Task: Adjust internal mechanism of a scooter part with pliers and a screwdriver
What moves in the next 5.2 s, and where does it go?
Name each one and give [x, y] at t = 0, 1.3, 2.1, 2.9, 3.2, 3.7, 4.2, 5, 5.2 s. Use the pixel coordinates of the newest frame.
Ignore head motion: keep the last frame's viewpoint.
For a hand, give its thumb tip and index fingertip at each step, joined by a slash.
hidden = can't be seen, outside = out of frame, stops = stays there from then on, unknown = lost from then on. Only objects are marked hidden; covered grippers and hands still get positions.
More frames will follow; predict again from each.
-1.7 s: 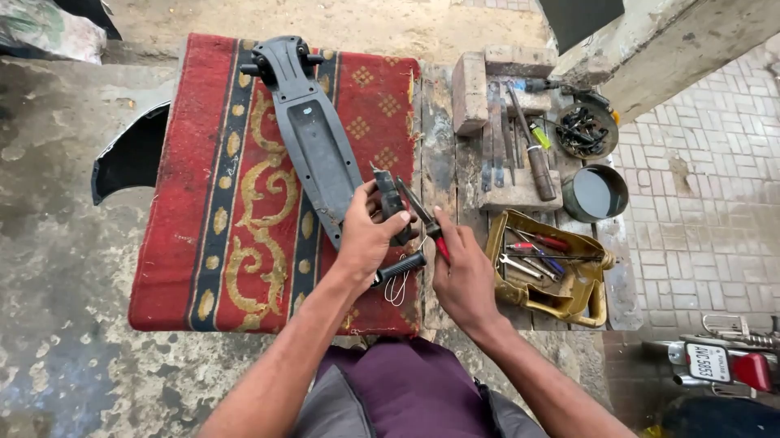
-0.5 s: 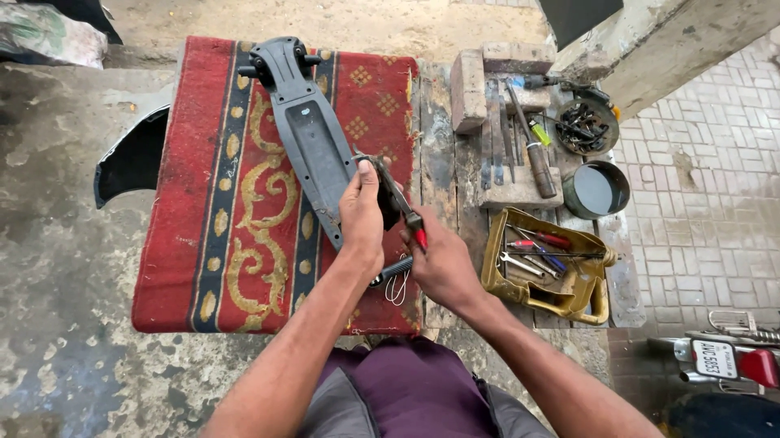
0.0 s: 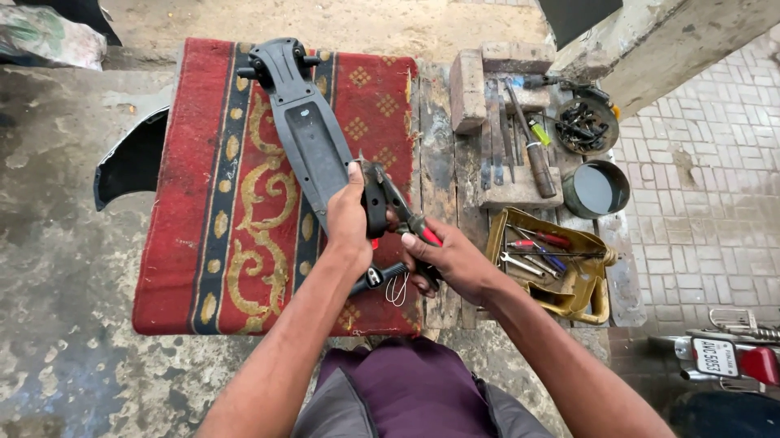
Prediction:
red-handled long-nose pliers: [416, 225] [421, 232] [494, 235] [431, 233] [435, 233] [435, 234] [437, 253] [443, 233] [458, 228]
small black plastic scooter piece: [372, 201] [365, 203] [375, 221] [393, 213] [387, 220] [382, 222] [384, 220] [379, 209] [377, 204]
left hand: [356, 168]/[381, 184] [387, 184]/[381, 186] [387, 199]/[383, 212] [408, 207]/[404, 187] [403, 220]/[403, 192] [396, 221]/[398, 203] [394, 227]/[399, 195] [385, 205]/[385, 188] [381, 199]/[382, 181]
right hand: [402, 234]/[406, 244] [421, 250]/[411, 233] [489, 240]/[485, 245] [430, 257]/[428, 227] [440, 254]/[431, 216] [448, 250]/[436, 215] [438, 277]/[428, 270] [440, 253]/[456, 252] [444, 247]/[460, 253]

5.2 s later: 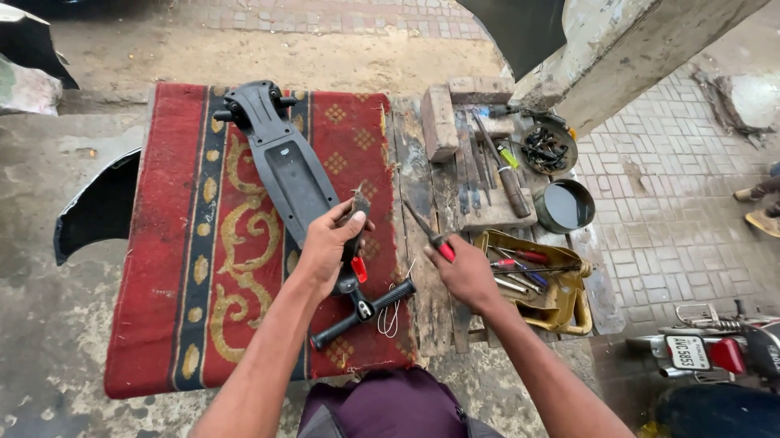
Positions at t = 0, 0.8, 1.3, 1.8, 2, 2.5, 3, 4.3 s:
red-handled long-nose pliers: [435, 240] [469, 235] [459, 229] [454, 207] [455, 211] [448, 229] [453, 263] [394, 266]
small black plastic scooter piece: [357, 221] [408, 197] [416, 184] [440, 208] [434, 220] [418, 241] [425, 271] [441, 250]
grey and red folded scooter: [296, 186] [296, 186] [296, 186] [296, 186] [296, 186] [296, 186] [296, 186] [322, 188]
left hand: [361, 216]/[360, 200] [378, 218]/[373, 206] [385, 196]/[375, 190] [416, 214]/[400, 209] [405, 222]/[395, 218] [375, 235]/[370, 232] [333, 282]/[330, 275] [353, 292]/[347, 270]
right hand: [423, 258]/[439, 263] [461, 240]/[452, 243] [452, 241]/[445, 242] [431, 230]/[434, 225] [430, 237]/[436, 228] [424, 251]/[434, 245] [437, 269]/[444, 276] [390, 273]/[393, 286]

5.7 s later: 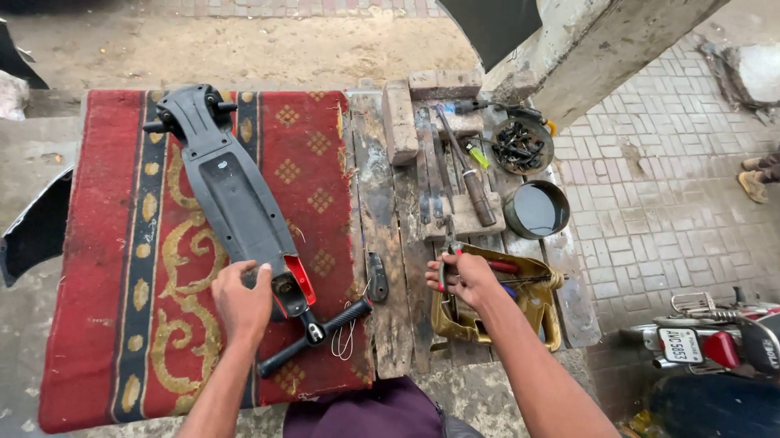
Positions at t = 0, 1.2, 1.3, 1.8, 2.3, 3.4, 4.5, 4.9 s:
red-handled long-nose pliers: [450, 246] [358, 278] [352, 274] [346, 268] [338, 275] stops
grey and red folded scooter: [236, 202] [270, 194] stops
left hand: [268, 270]/[257, 266] [291, 254]/[302, 248] [291, 252]/[300, 245] [322, 281]/[309, 251] [316, 303]/[311, 258] [316, 306]/[307, 258] [307, 304]/[309, 266] [307, 307]/[312, 266]
right hand: [445, 254]/[441, 260] [358, 299]/[365, 297] [349, 299]/[358, 297] [352, 291]/[361, 286] [340, 296]/[336, 305] [335, 295]/[335, 306] [332, 288]/[333, 297] [336, 289]/[337, 298]

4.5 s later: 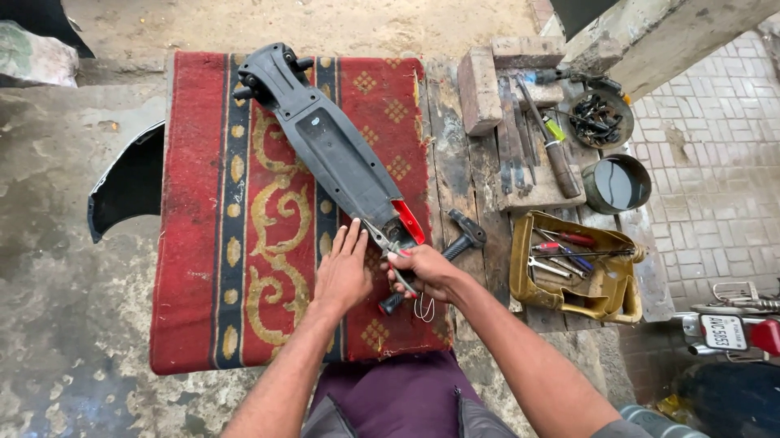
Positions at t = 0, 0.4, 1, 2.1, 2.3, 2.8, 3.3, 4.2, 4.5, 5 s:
red-handled long-nose pliers: [390, 247] [395, 247] [402, 232] [395, 235] [398, 239] [399, 238] [400, 245] [391, 241] stops
right hand: [389, 258]/[390, 267] [395, 259]/[395, 268] [422, 239]/[415, 218] [382, 246]/[393, 266] [412, 259]/[412, 246] [415, 252]/[418, 229] [404, 271]/[408, 263] [387, 252]/[388, 264] [387, 252]/[394, 265] [388, 257]/[404, 259]

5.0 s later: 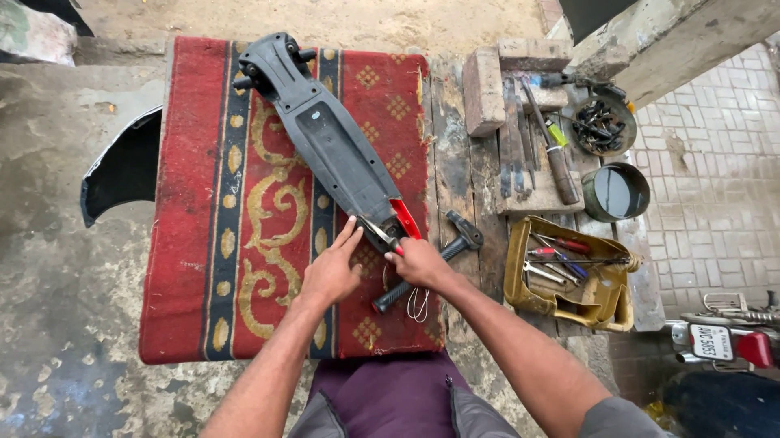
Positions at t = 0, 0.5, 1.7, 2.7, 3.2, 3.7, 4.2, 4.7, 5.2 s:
red-handled long-nose pliers: [391, 242] [392, 242] [410, 248] [420, 250] [405, 245] [413, 247] [419, 247] [432, 253] [440, 240]
left hand: [362, 271]/[364, 234] [361, 271]/[364, 234] [367, 227]/[369, 217] [398, 239]/[374, 241] [392, 241]/[379, 246] [395, 240]/[376, 242] [357, 215]/[365, 227] [350, 212]/[357, 223] [356, 222]/[337, 210]
right hand: [385, 259]/[400, 262] [388, 261]/[397, 272] [418, 266]/[423, 261] [421, 267]/[424, 261] [416, 266]/[421, 262] [424, 267]/[423, 266] [423, 266]/[427, 264] [435, 271]/[442, 274] [434, 257]/[445, 258]

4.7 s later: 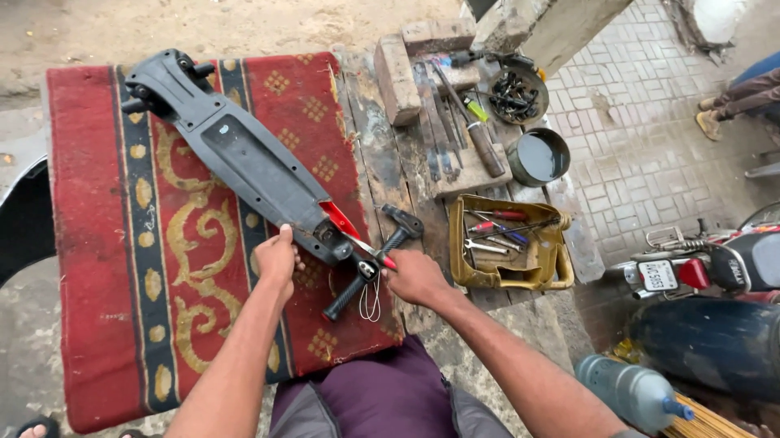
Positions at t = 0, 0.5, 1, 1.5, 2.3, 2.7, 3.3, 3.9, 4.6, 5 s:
red-handled long-nose pliers: [377, 254] [384, 240] [358, 238] [365, 243] [340, 245] [328, 247] [330, 254] [332, 250] [334, 256] [344, 255]
left hand: [287, 229]/[298, 239] [294, 239]/[274, 230] [311, 248]/[278, 231] [310, 253]/[290, 239] [320, 244]/[301, 234] [333, 259]/[324, 246] [331, 261]/[325, 251] [301, 240]/[296, 233] [296, 238]/[294, 233] [299, 232]/[298, 238]
right hand: [382, 272]/[390, 273] [380, 258]/[392, 256] [346, 257]/[355, 257] [358, 269]/[369, 267] [342, 269]/[350, 268] [335, 268]/[346, 263] [346, 273]/[348, 274] [337, 273]/[341, 276] [335, 274]/[340, 282] [344, 272]/[350, 272]

